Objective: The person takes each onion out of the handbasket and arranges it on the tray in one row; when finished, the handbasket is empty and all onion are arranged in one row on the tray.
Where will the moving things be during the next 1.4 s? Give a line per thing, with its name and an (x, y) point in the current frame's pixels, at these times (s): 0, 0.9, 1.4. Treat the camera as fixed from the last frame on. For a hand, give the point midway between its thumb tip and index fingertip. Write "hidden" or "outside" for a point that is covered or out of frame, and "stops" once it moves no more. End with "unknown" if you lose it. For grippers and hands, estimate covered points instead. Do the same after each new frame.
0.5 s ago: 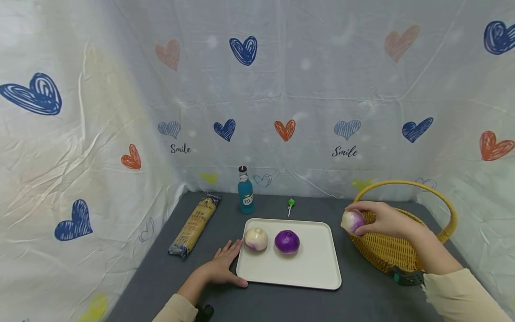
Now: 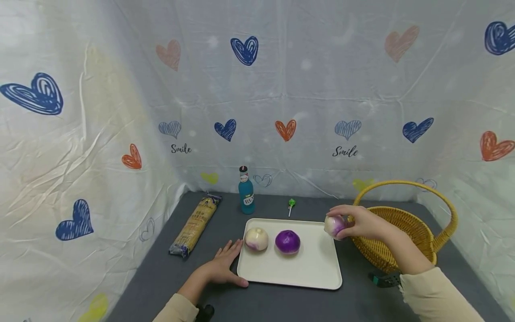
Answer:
pale purple and white onion: (335, 225) (318, 239) (318, 239)
right hand: (331, 227) (311, 241) (310, 241)

